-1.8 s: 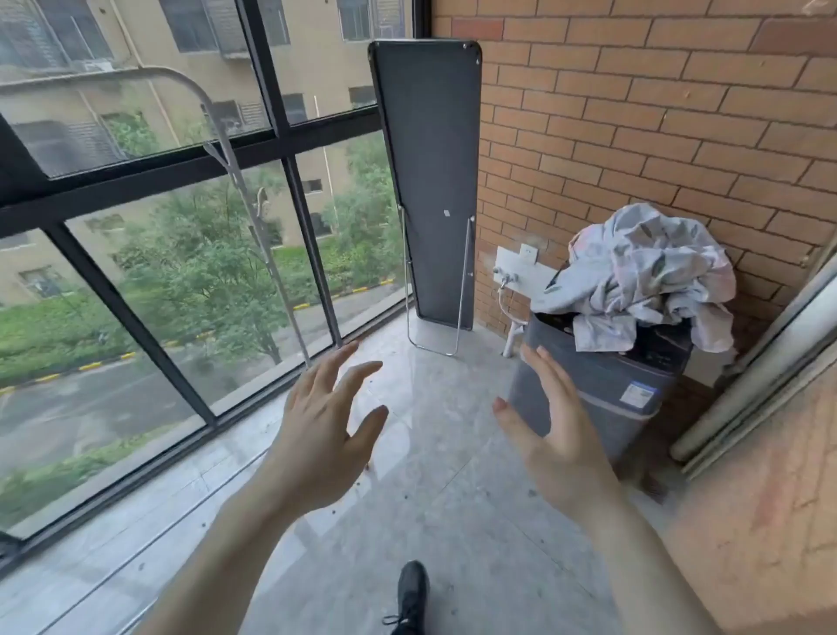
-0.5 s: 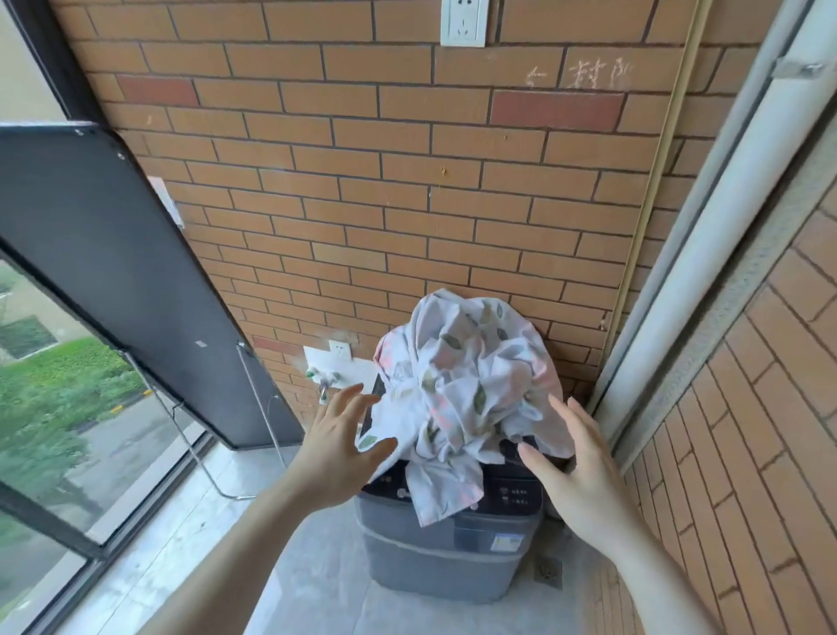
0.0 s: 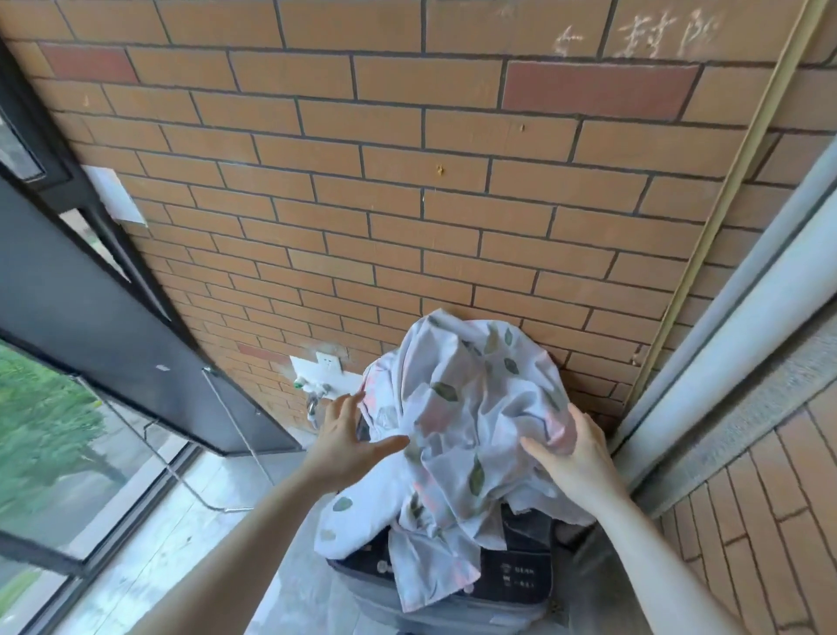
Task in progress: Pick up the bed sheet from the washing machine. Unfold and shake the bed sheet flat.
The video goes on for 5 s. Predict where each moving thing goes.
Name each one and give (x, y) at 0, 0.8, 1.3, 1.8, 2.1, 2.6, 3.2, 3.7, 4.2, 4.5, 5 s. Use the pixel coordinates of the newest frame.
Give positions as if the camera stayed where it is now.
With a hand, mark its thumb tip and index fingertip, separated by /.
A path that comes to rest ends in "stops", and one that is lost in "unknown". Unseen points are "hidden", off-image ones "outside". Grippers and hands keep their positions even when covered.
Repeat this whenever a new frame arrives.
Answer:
white floral bed sheet: (455, 439) (449, 424) (450, 417) (443, 404) (444, 384) (371, 354) outside hidden hidden hidden hidden
left hand: (408, 437)/(363, 390) (422, 421)/(377, 390) (411, 413)/(404, 391) (391, 381)/(393, 361) (379, 365)/(382, 337) (217, 369)/(201, 329) outside unknown
right hand: (520, 438)/(567, 401) (489, 429)/(527, 431) (510, 419)/(520, 403) (509, 391)/(523, 373) (527, 383)/(540, 357) (499, 348)/(527, 294) outside unknown

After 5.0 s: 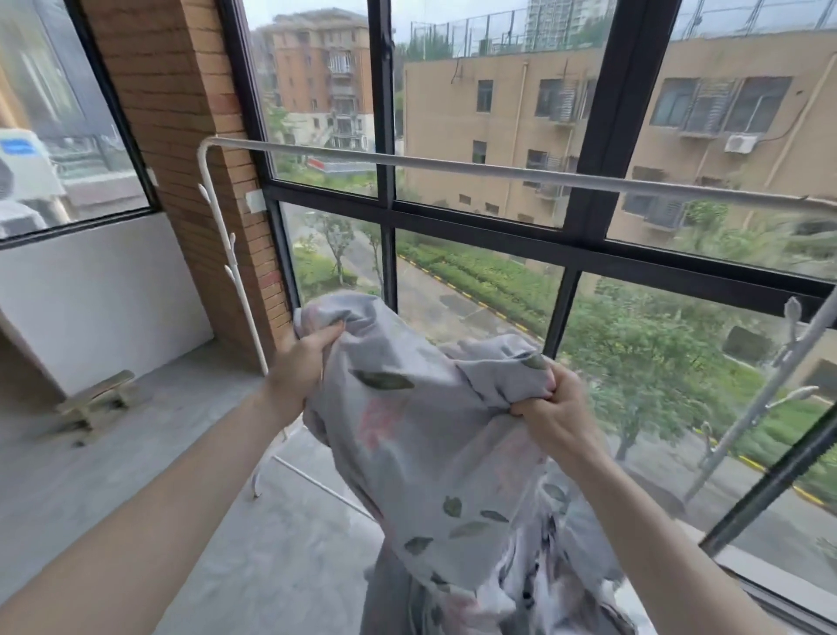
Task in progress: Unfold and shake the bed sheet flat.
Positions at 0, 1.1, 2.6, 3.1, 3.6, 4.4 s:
white floral bed sheet: (451, 478) (352, 471) (268, 410) (294, 446) (283, 410) (322, 475)
left hand: (347, 324)/(349, 320) (362, 391)/(354, 396) (319, 267)/(285, 281) (276, 463)/(277, 461) (290, 241)/(293, 231) (311, 455)/(317, 454)
right hand: (525, 401)/(513, 390) (405, 378)/(402, 377) (349, 329)/(347, 350) (334, 343)/(309, 332) (368, 391)/(352, 380) (374, 362)/(364, 374)

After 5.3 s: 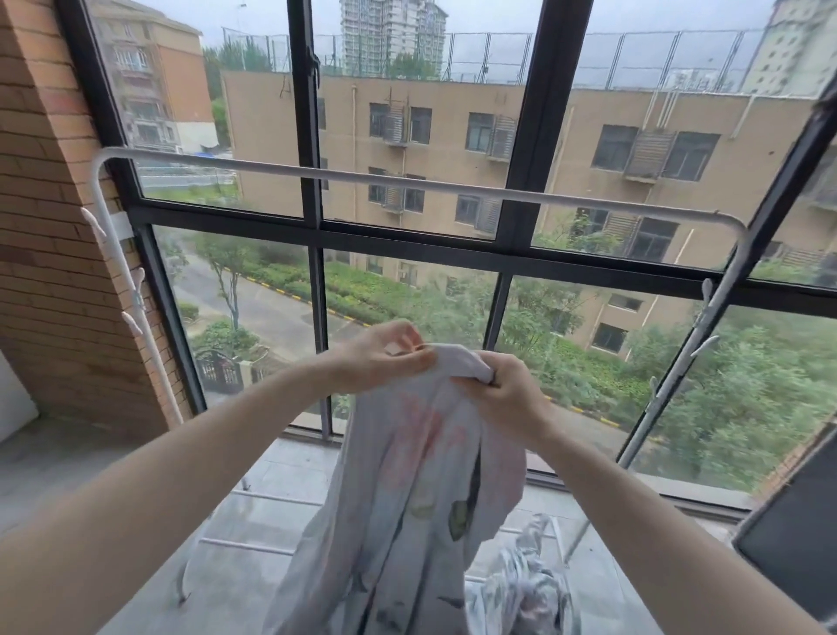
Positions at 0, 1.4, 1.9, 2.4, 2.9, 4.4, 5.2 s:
white floral bed sheet: (412, 504) (392, 513) (337, 485) (382, 444) (373, 453) (455, 264) (421, 361)
left hand: (437, 356)/(427, 358) (292, 368)/(310, 376) (339, 271)/(327, 283) (354, 265)/(332, 276) (357, 275)/(339, 283) (305, 3)/(269, 46) (420, 176)/(418, 180)
right hand: (454, 377)/(456, 386) (510, 407)/(510, 396) (410, 487)/(403, 437) (400, 405)/(395, 391) (418, 418)/(418, 408) outside (459, 253)/(467, 264)

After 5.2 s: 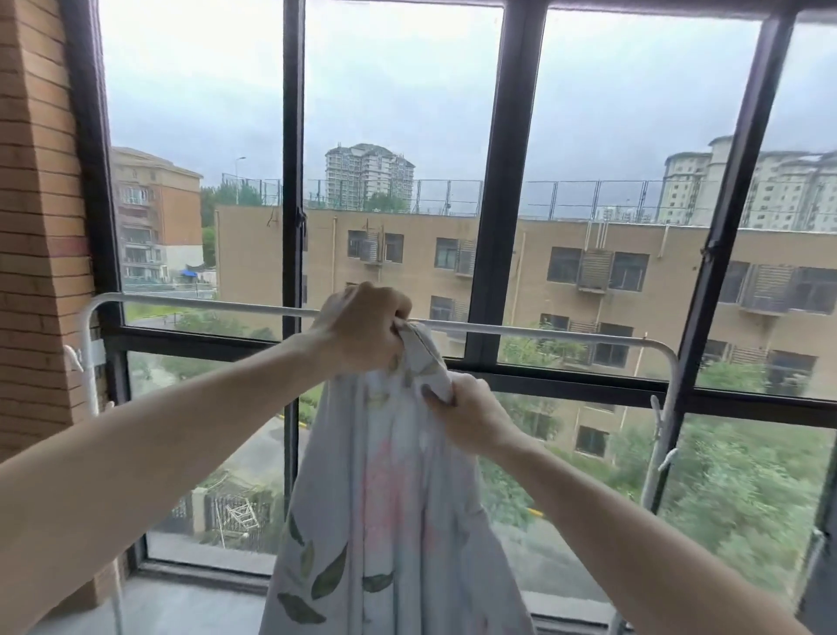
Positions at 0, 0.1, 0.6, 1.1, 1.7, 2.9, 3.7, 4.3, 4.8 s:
white floral bed sheet: (392, 504) (394, 512) (397, 533) (348, 562) (384, 587) (437, 603) outside outside outside
left hand: (389, 333)/(388, 338) (401, 372)/(374, 365) (248, 400)/(252, 414) (321, 413)/(301, 353) (365, 400)/(369, 410) (347, 407)/(352, 417) (400, 519)/(372, 513) (227, 555)/(243, 550) (259, 413)/(275, 428)
right hand: (425, 394)/(432, 404) (450, 390)/(450, 409) (461, 389)/(448, 401) (426, 375)/(434, 392) (444, 555)/(437, 555) (594, 452)/(603, 474) (464, 465)/(446, 465) (453, 558)/(473, 575) outside

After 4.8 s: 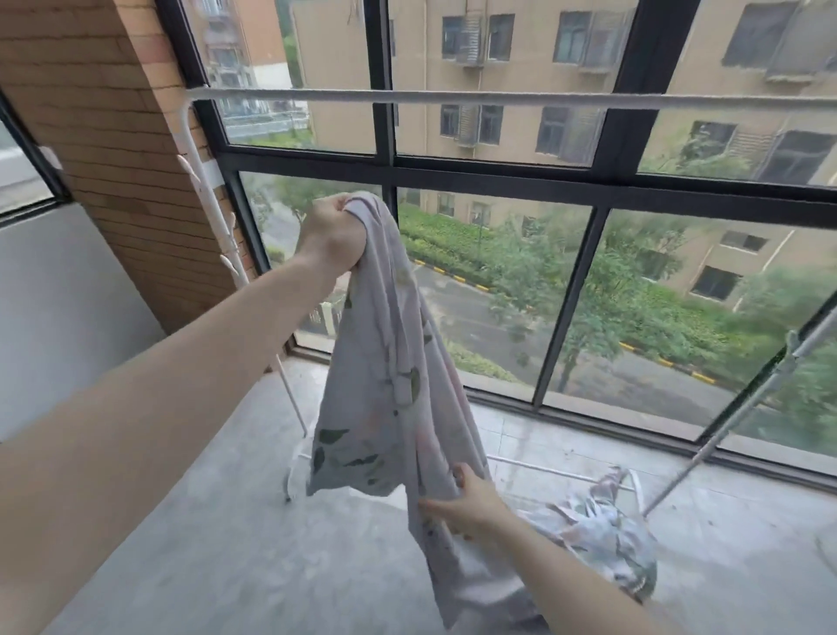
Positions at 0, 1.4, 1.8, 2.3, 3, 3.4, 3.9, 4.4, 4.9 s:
white floral bed sheet: (412, 439) (309, 187) (206, 253) (211, 349) (249, 401) (291, 368) (278, 348) (277, 409) (267, 449)
right hand: (411, 502)/(446, 469) outside outside/(427, 10) (228, 80)/(227, 114) (310, 403)/(308, 404) (526, 268)/(517, 255) (560, 25)/(539, 36) (391, 248)/(411, 187) (338, 279)/(315, 277)

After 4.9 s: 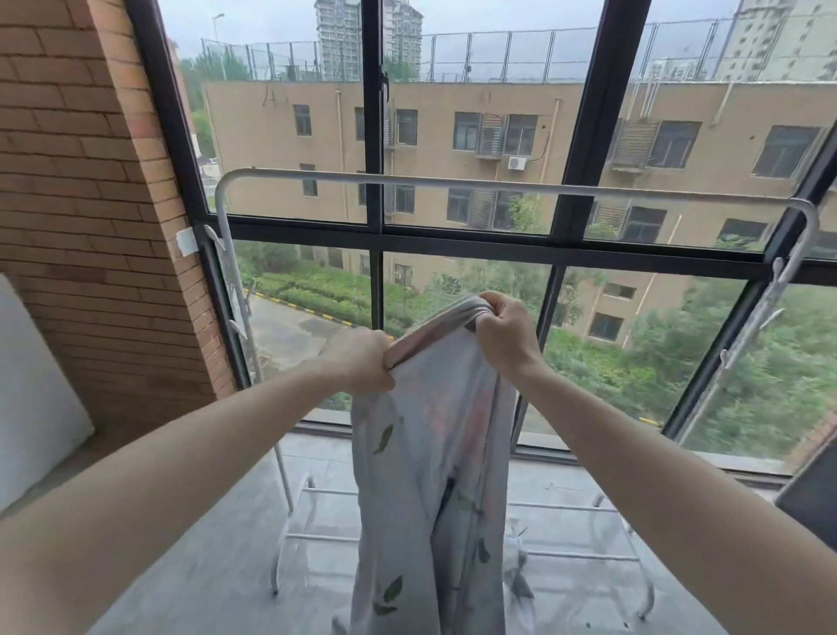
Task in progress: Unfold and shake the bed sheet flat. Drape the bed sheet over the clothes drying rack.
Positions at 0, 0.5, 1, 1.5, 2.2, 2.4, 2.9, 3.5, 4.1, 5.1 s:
white floral bed sheet: (432, 484) (392, 483) (321, 449) (303, 420) (292, 301) (297, 289) (276, 278) (293, 267) (333, 208) (318, 183)
left hand: (385, 380)/(382, 376) (232, 386)/(239, 398) (221, 228)/(243, 247) (273, 213)/(269, 245) (253, 108)/(258, 140) (224, 97)/(229, 127) (160, 114)/(167, 138) (206, 231)/(191, 237) (303, 247)/(311, 240) (164, 106)/(163, 124)
right hand: (484, 326)/(467, 325) (496, 312)/(482, 318) (395, 308)/(381, 273) (302, 345)/(317, 338) (300, 296)/(311, 295) (322, 263)/(325, 276) (335, 193)/(337, 214) (380, 83)/(368, 102) outside/(331, 18) outside/(391, 10)

